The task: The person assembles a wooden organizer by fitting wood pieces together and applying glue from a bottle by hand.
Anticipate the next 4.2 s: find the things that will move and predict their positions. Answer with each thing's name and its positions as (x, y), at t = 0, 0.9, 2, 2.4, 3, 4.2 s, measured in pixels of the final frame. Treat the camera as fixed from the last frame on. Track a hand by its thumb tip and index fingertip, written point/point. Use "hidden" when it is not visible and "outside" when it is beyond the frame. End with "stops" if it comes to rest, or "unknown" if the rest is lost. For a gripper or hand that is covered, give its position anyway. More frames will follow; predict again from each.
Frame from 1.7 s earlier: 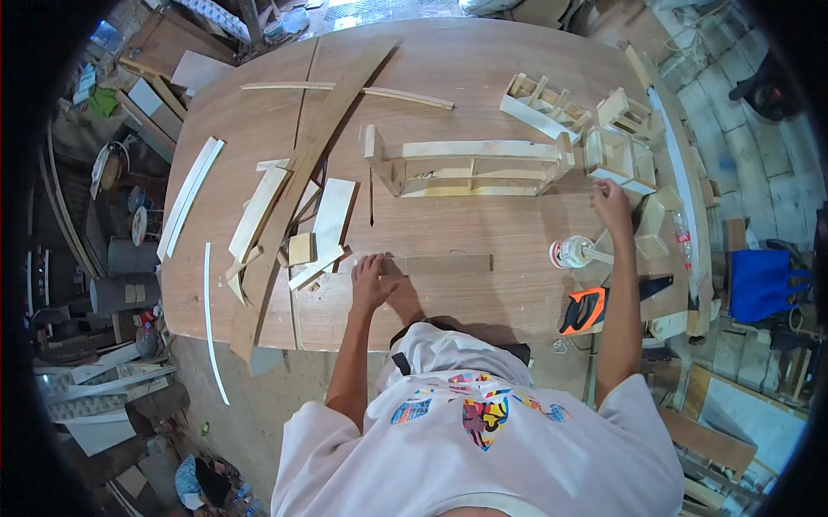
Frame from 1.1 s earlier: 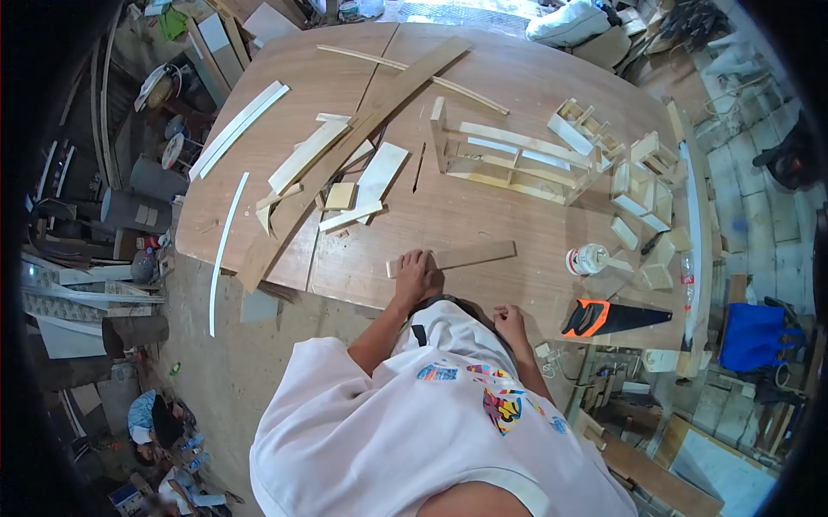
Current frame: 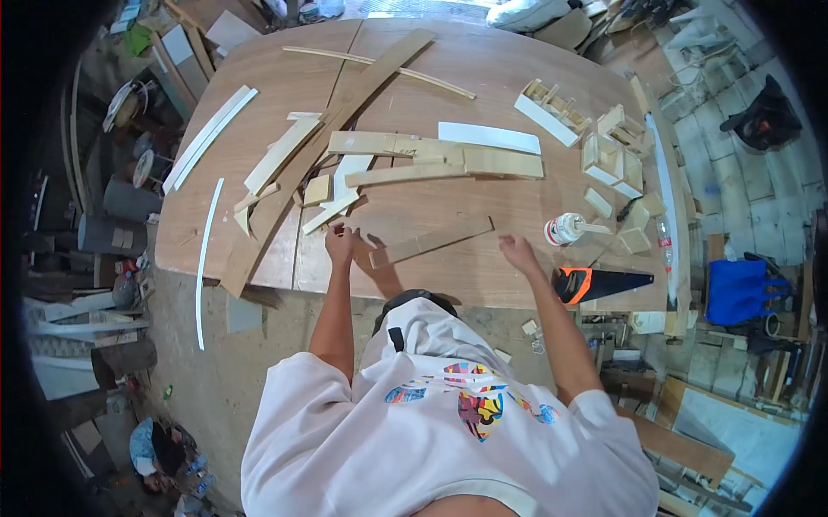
wooden end panel with small cleat: (503, 163) (504, 159) (565, 150) stops
thin brown slat with glue marks: (411, 145) (411, 145) (463, 159) (455, 134) (459, 116) (459, 110)
left hand: (347, 227)/(343, 224) (399, 217)/(398, 210) (442, 164)/(454, 144) (448, 142)/(459, 128) (452, 118)/(463, 113) (373, 161)/(374, 128)
right hand: (499, 243)/(500, 236) (494, 171)/(483, 150) (564, 159)/(577, 141) (563, 160)/(567, 150) (564, 156)/(573, 143) (560, 154)/(564, 145)

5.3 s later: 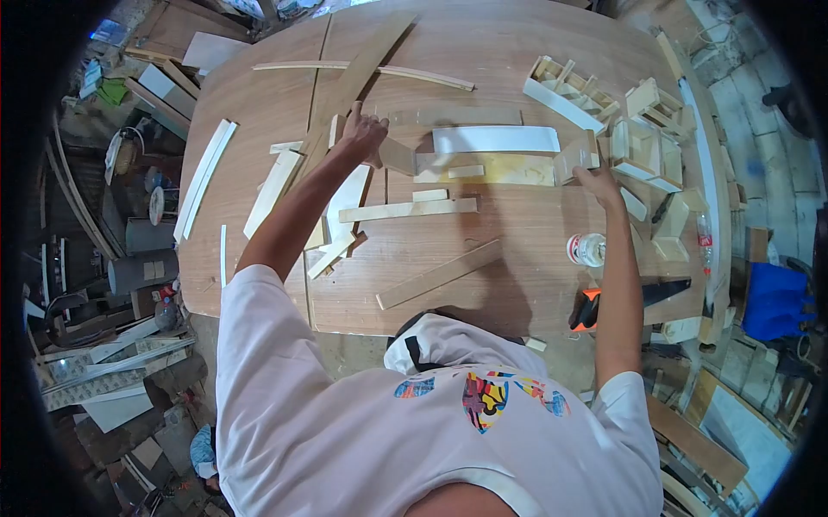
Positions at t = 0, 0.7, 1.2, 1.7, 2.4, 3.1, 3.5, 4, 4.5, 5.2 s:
left hand: (373, 167)/(380, 126) (360, 168)/(365, 137) (366, 144)/(366, 137) (372, 121)/(360, 132) (363, 99)/(367, 115) (392, 158)/(373, 116) (388, 164)/(375, 123) (400, 163)/(400, 158) (399, 170)/(401, 159) (400, 173)/(398, 166)
right hand: (576, 170)/(592, 140) (575, 171)/(590, 141) (575, 170)/(589, 140) (575, 171)/(590, 139) (576, 172)/(590, 141) (576, 172)/(590, 142) (575, 165)/(582, 153) stops

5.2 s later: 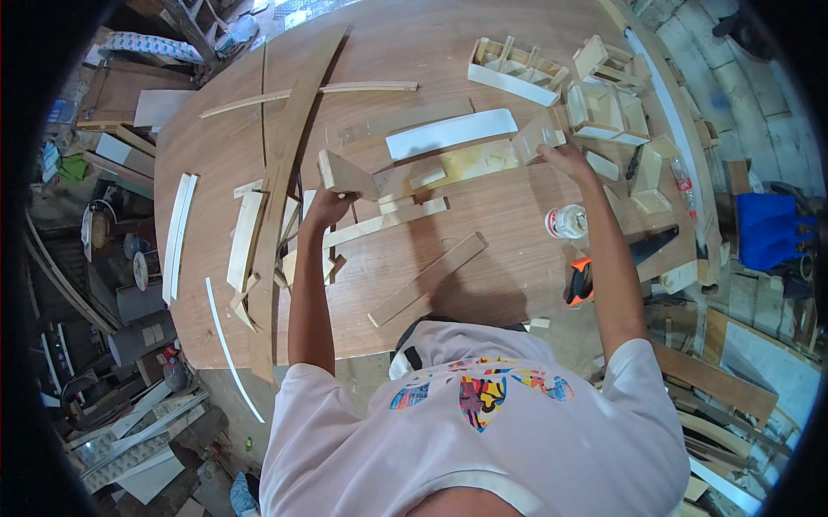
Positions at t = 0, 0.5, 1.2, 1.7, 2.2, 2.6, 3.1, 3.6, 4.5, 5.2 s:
left hand: (360, 191)/(357, 184) (357, 194)/(356, 187) (362, 198)/(344, 165) (364, 197)/(342, 162) (361, 195)/(339, 160) (362, 191)/(360, 187) (377, 191)/(368, 187) (371, 189)/(370, 193) (370, 188)/(370, 194) (377, 190)/(374, 192)
right hand: (539, 148)/(542, 129) (538, 149)/(543, 127) (537, 150)/(541, 130) (531, 147)/(533, 128) (534, 149)/(542, 115) (527, 154)/(535, 124) (522, 156)/(529, 145) (522, 159)/(528, 150) (521, 159)/(526, 144) (520, 161)/(527, 155)

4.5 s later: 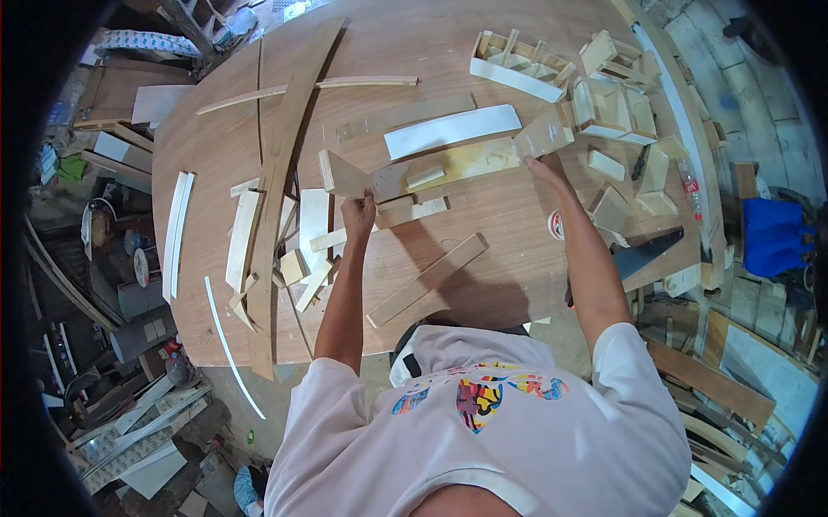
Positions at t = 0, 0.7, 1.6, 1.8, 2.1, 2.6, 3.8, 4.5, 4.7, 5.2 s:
left hand: (368, 188)/(368, 194) (375, 190)/(372, 192) (376, 193)/(374, 191) (378, 194)/(375, 193) (380, 195)/(373, 194) (374, 219)/(351, 193) (369, 189)/(368, 192) stops
right hand: (525, 158)/(529, 142) (523, 161)/(530, 155) (524, 161)/(530, 153) (524, 163)/(529, 156) (529, 168)/(532, 157) (530, 179)/(534, 155) (523, 159)/(525, 156) (523, 176)/(528, 160) (531, 180)/(541, 156) (624, 171)/(625, 166)

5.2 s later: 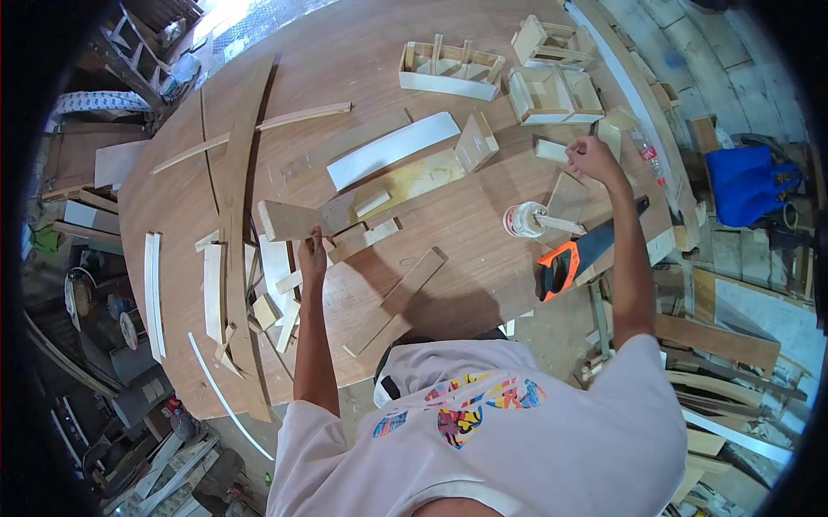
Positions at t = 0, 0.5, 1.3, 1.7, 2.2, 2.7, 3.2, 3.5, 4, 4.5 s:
small wooden divider block: (373, 203) (373, 203) (373, 203) (373, 203) (373, 203) (373, 203) (366, 206) (389, 172) (386, 187) (383, 190)
small pale wood offcut block: (552, 151) (534, 151) (503, 141) (498, 149) (492, 159) stops
left hand: (318, 227)/(318, 226) (316, 229)/(318, 231) (318, 230)/(319, 231) (318, 231)/(319, 229) (326, 248)/(314, 240) (320, 279)/(318, 266) (326, 323)/(326, 312) (318, 323)/(319, 313) (320, 311)/(323, 303) (323, 312)/(325, 304)
right hand: (570, 156)/(570, 150) (545, 160)/(538, 140) (507, 161)/(492, 146) (507, 157)/(488, 141) (546, 143)/(542, 137) (429, 248)/(426, 238) (380, 205)/(372, 199) (391, 181)/(389, 169) (389, 195)/(383, 180) (386, 198)/(383, 184)

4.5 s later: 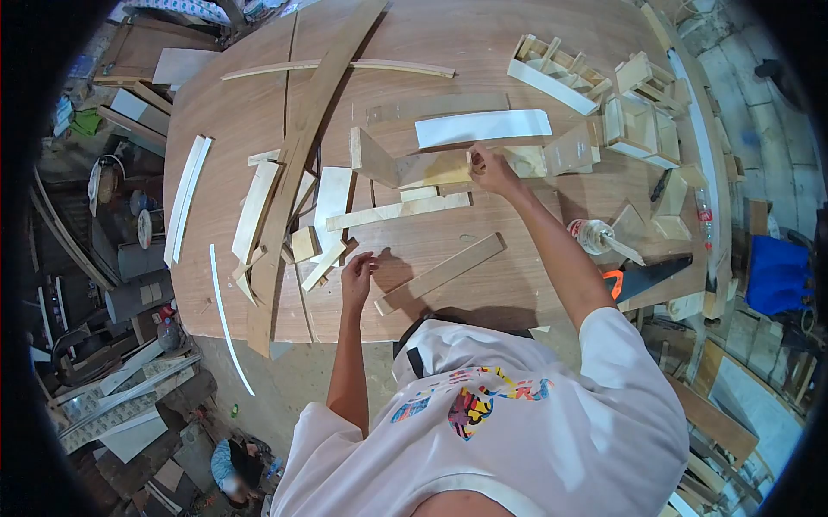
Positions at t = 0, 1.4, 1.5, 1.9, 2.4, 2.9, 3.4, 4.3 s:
brown flat wood slat: (440, 274) (440, 274) (440, 274) (440, 274) (440, 274) (440, 274) (439, 275) (423, 253)
small wooden divider block: (470, 162) (519, 248) (519, 247) (520, 247) (520, 249) stops
long pale wood strip: (399, 209) (444, 198) (454, 191) (465, 167) (464, 188) (417, 240) (412, 240) (417, 235)
left hand: (367, 261)/(372, 254) (425, 213)/(433, 195) (434, 207)/(444, 188) (451, 184)/(458, 170) (447, 205)/(452, 193) (412, 252)/(407, 236) (435, 298)/(424, 274) (417, 258)/(414, 237)
right hand: (470, 171)/(472, 155) (524, 262)/(529, 248) (523, 260)/(529, 247) (525, 262)/(529, 249) (524, 262)/(528, 247) (524, 262)/(528, 249) (520, 270)/(527, 253) (521, 278)/(528, 255)

